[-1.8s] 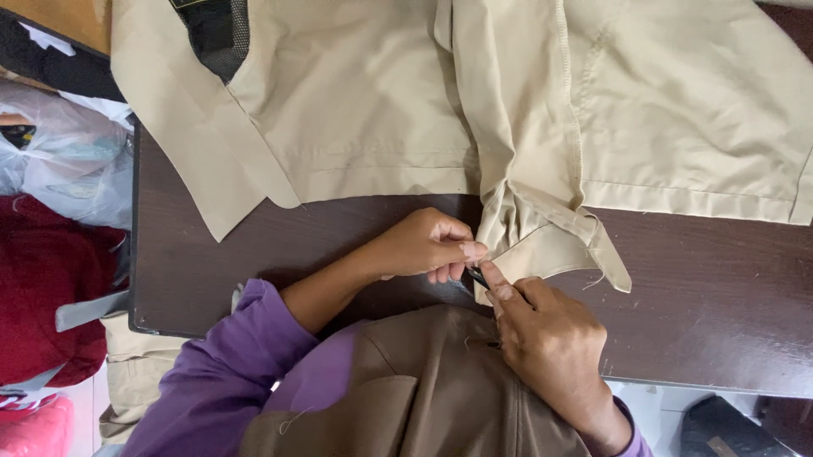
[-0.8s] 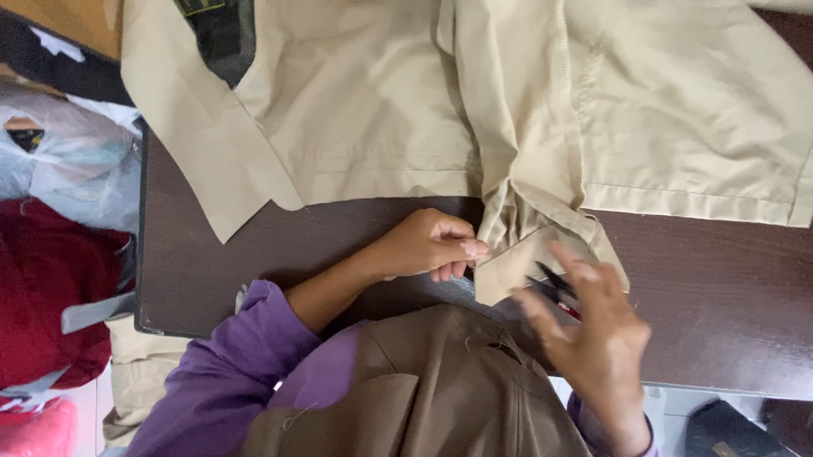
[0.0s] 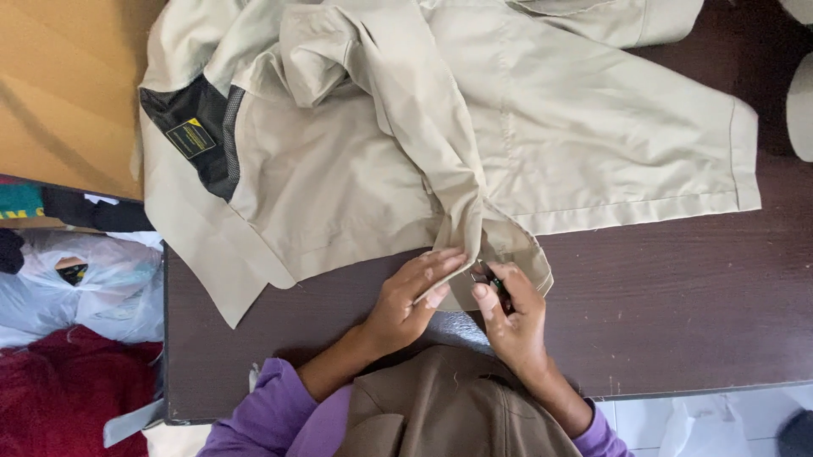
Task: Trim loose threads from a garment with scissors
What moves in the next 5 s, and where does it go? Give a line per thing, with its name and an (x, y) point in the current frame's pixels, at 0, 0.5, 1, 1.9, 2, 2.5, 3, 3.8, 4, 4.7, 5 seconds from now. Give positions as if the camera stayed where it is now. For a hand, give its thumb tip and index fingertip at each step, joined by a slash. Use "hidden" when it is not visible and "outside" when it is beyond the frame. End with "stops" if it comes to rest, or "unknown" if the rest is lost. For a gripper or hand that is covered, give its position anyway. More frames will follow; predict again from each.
black thread snips: (497, 287) (491, 285) (465, 281) (479, 283) (484, 291) (477, 303) (478, 304) (484, 295) (481, 287) (552, 268) (562, 269)
left hand: (446, 284)/(460, 256) (439, 285)/(456, 262) (426, 280)/(434, 267) (432, 284)/(431, 272) (422, 284)/(426, 282) (449, 294)/(443, 303) (449, 294)/(443, 306) (444, 311)/(439, 309) (442, 311)/(439, 307) (404, 267)/(414, 250) (362, 222)/(400, 219)
right hand: (474, 283)/(477, 268) (470, 284)/(469, 280) (449, 286)/(461, 275) (459, 282)/(464, 273) (460, 287)/(462, 279) (466, 308)/(480, 292) (473, 315)/(486, 299) (466, 294)/(468, 286) (471, 285)/(462, 287) (527, 263)/(528, 263) (543, 264)/(534, 260)

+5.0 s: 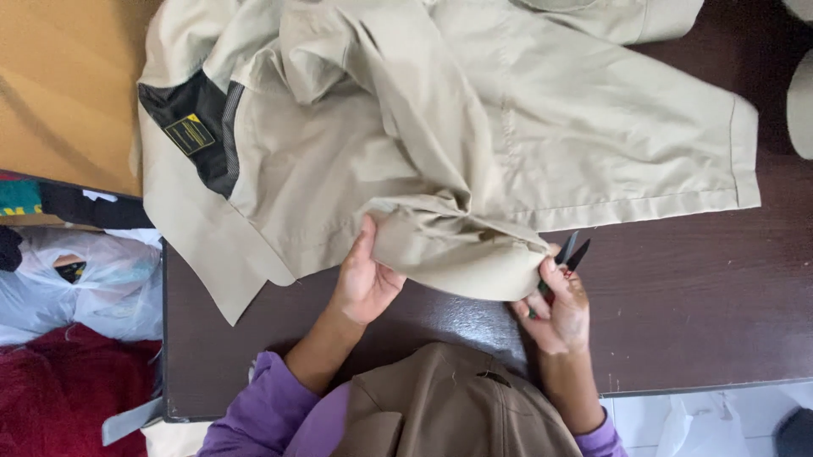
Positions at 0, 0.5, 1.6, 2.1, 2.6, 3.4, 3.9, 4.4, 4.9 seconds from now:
black thread snips: (564, 263) (508, 270) (536, 283) (525, 278) (526, 276) (522, 273) (525, 279) (568, 301) (516, 274)
left hand: (364, 216)/(402, 213) (412, 258)/(432, 234) (479, 253)/(482, 242) (478, 268)/(479, 250) (483, 268)/(485, 248) (483, 272)/(487, 253) (487, 272)/(492, 251) (481, 265)/(485, 256) (479, 267)/(485, 251)
right hand: (545, 257)/(536, 254) (489, 265)/(485, 261) (516, 287)/(523, 268) (505, 281)/(518, 271) (511, 279)/(520, 274) (503, 276)/(514, 270) (499, 273)/(507, 266) (561, 313)/(548, 300) (503, 282)/(515, 268)

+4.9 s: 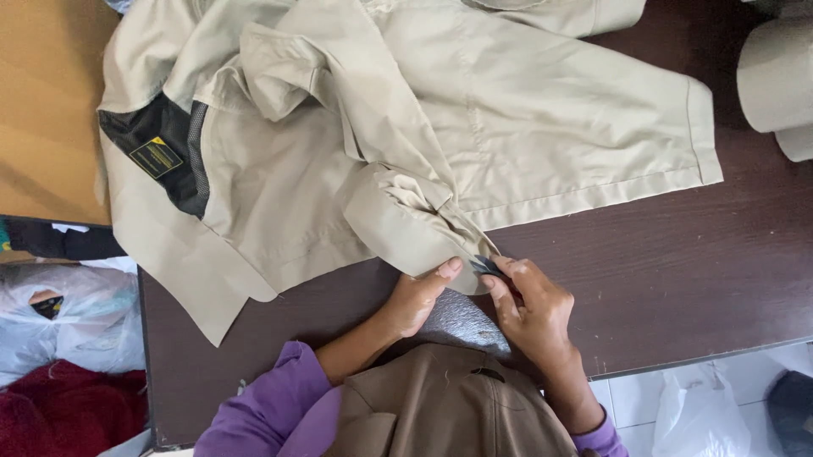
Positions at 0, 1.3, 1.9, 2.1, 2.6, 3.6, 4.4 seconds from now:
black thread snips: (493, 270) (722, 372) (477, 220) (505, 202) (498, 257) (496, 271) (515, 266)
left hand: (459, 266)/(464, 250) (436, 243)/(439, 226) (442, 257)/(436, 231) (425, 226)/(424, 201) (442, 250)/(436, 228) (448, 249)/(445, 227) (451, 252)/(450, 232)
right hand: (482, 279)/(492, 264) (699, 349)/(714, 336) (461, 220)/(465, 208) (483, 193)/(485, 213) (464, 253)/(467, 254) (478, 275)/(494, 261) (488, 259)/(489, 264)

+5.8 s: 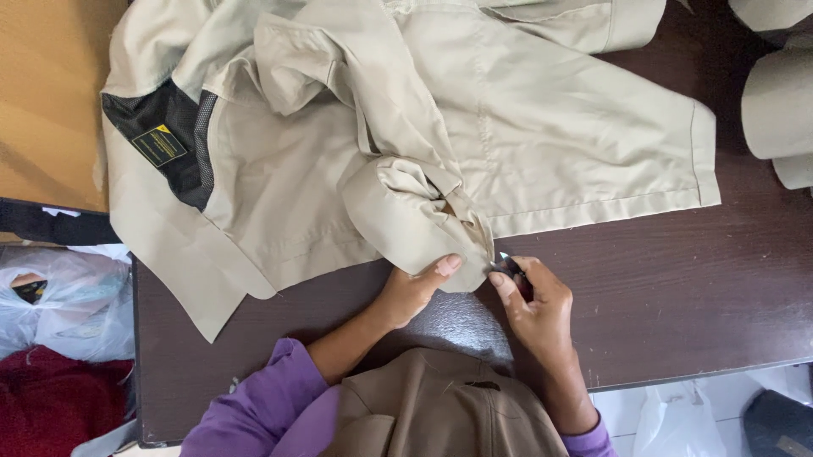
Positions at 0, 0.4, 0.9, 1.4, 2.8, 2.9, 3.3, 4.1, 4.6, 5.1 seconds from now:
beige long-sleeved shirt: (386, 128) (385, 128) (387, 128) (383, 132) (395, 125) (383, 121) (366, 130) stops
black thread snips: (512, 270) (515, 281) (534, 371) (510, 281) (492, 279) (472, 295) (497, 267) (498, 258) (493, 264) (508, 259)
left hand: (459, 263)/(464, 244) (453, 266)/(459, 249) (450, 257)/(458, 255) (445, 255)/(449, 238) (439, 249)/(443, 260) (438, 244)/(447, 245) (440, 242)/(449, 231) (444, 247)/(456, 239) stops
right hand: (490, 273)/(498, 266) (490, 280)/(495, 287) (508, 361)/(502, 375) (479, 285)/(482, 254) (475, 280)/(467, 274) (467, 301)/(455, 283) (477, 275)/(487, 257) (482, 255)/(488, 252) (483, 268)/(491, 257) (490, 261)/(497, 257)

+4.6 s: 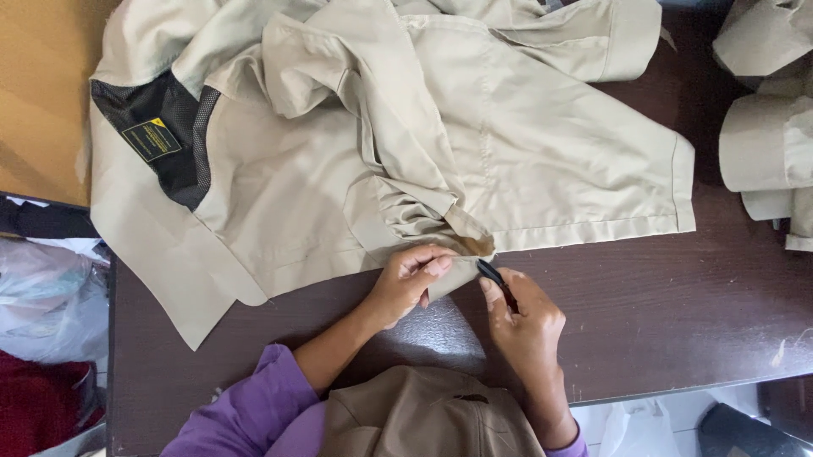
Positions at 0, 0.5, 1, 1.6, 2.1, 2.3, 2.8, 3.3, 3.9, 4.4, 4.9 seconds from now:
beige long-sleeved shirt: (377, 141) (378, 141) (378, 142) (374, 141) (376, 141) (377, 142) (378, 141) (388, 141) stops
black thread snips: (497, 279) (510, 274) (514, 270) (492, 278) (487, 282) (486, 281) (502, 288) (518, 295) (504, 306) (497, 294) (496, 292)
left hand: (447, 263)/(460, 259) (453, 264)/(462, 254) (458, 262)/(466, 254) (449, 264)/(466, 261) (452, 264)/(466, 263) (450, 263)/(465, 262) (459, 268)/(470, 265) (459, 274)/(469, 267) (465, 294)/(461, 297) (464, 283)/(471, 270) (470, 289)/(471, 276)
right hand: (487, 283)/(494, 273) (492, 276)/(499, 272) (485, 265)/(480, 267) (476, 285)/(486, 274) (472, 287)/(481, 283) (471, 285)/(481, 283) (476, 286)/(486, 274) (490, 289)/(494, 277) (491, 312)/(495, 299) (485, 299)/(495, 287) (476, 293)/(490, 285)

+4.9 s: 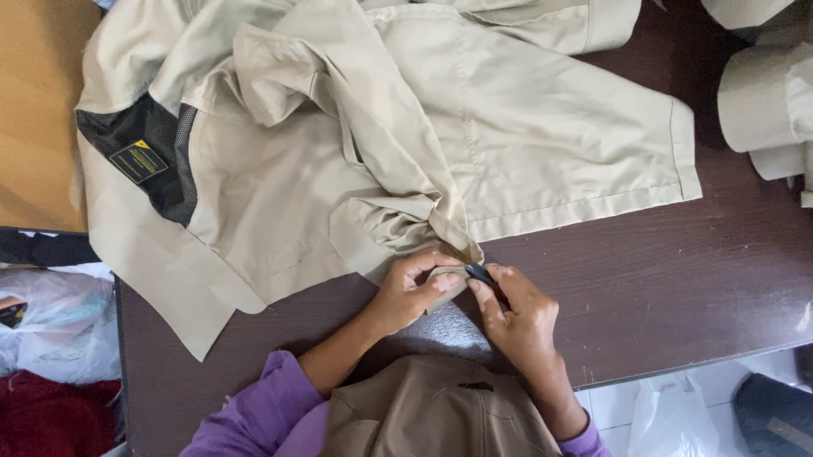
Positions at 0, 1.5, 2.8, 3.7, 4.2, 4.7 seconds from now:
black thread snips: (486, 279) (492, 295) (496, 296) (480, 324) (484, 267) (491, 267)
left hand: (461, 278)/(461, 266) (455, 284)/(452, 298) (439, 258)/(431, 250) (433, 252)/(432, 248) (430, 249)/(431, 243) (430, 249)/(430, 240)
right hand: (467, 282)/(481, 272) (481, 300)/(485, 290) (461, 299)/(466, 300) (458, 320)/(460, 323) (461, 269)/(474, 261) (467, 271)/(475, 270)

